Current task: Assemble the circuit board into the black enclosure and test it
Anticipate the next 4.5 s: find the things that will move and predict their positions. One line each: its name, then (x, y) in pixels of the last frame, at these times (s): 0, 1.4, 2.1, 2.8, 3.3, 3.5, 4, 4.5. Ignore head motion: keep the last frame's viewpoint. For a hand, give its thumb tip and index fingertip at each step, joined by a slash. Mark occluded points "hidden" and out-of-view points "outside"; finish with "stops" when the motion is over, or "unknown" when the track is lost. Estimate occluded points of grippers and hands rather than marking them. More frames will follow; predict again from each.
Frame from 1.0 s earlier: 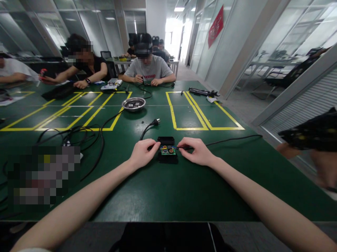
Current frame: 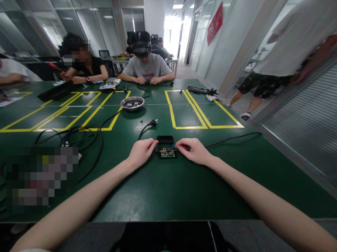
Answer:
black enclosure lid: (165, 140) (165, 140) (165, 139) (166, 141) (167, 141) (167, 140) (167, 143) (165, 147)
left hand: (156, 142)/(152, 151) (157, 145)/(152, 151) (157, 143)/(158, 140) (163, 156)/(161, 145) (163, 156)/(160, 146) (163, 156)/(161, 145) (163, 156)/(160, 149) (162, 156)/(153, 154)
right hand: (177, 147)/(176, 150) (176, 146)/(175, 147) (175, 142)/(168, 138) (174, 143)/(171, 136) (174, 145)/(172, 138) (174, 144)/(173, 139) (174, 146)/(171, 143) (173, 152)/(171, 147)

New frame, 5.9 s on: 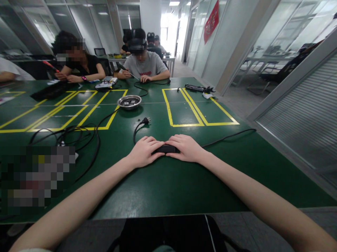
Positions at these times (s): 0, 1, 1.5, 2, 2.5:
left hand: (163, 153)/(165, 144) (163, 149)/(159, 149) (162, 153)/(158, 146) (163, 153)/(162, 146) (163, 152)/(162, 149)

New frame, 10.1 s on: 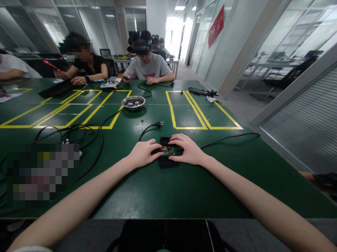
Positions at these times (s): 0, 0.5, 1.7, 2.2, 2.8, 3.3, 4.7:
green circuit board with attached cord: (168, 150) (167, 150) (166, 148) (166, 148) (167, 148) (167, 159) (168, 154)
left hand: (162, 153)/(160, 149) (160, 151)/(160, 148) (157, 150)/(158, 148) (157, 150)/(157, 148) (155, 143)/(147, 152) (156, 151)/(146, 158) (159, 153)/(159, 156)
right hand: (169, 158)/(167, 146) (171, 152)/(168, 145) (177, 149)/(179, 150) (177, 149)/(180, 150) (180, 147)/(182, 149) (181, 158)/(185, 158) (175, 151)/(179, 156)

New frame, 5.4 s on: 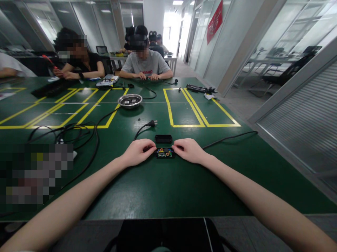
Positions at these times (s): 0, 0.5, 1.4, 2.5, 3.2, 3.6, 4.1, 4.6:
black enclosure lid: (164, 139) (164, 139) (166, 144) (166, 150) stops
left hand: (155, 148)/(154, 151) (155, 148)/(154, 152) (160, 160)/(160, 143) (159, 159)/(160, 150) (160, 155)/(158, 150) (161, 154)/(163, 146) (163, 155)/(163, 148) (164, 157)/(165, 147)
right hand: (172, 148)/(179, 153) (173, 149)/(176, 151) (175, 147)/(167, 139) (173, 158)/(170, 152) (173, 156)/(164, 148) (172, 152)/(163, 147) (167, 156)/(163, 148) (166, 158)/(165, 149)

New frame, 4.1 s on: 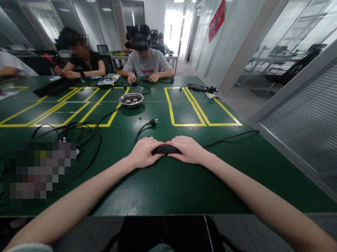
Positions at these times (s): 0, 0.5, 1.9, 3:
left hand: (164, 153)/(164, 146) (166, 155)/(166, 145) (165, 156)/(157, 149) (166, 155)/(164, 148)

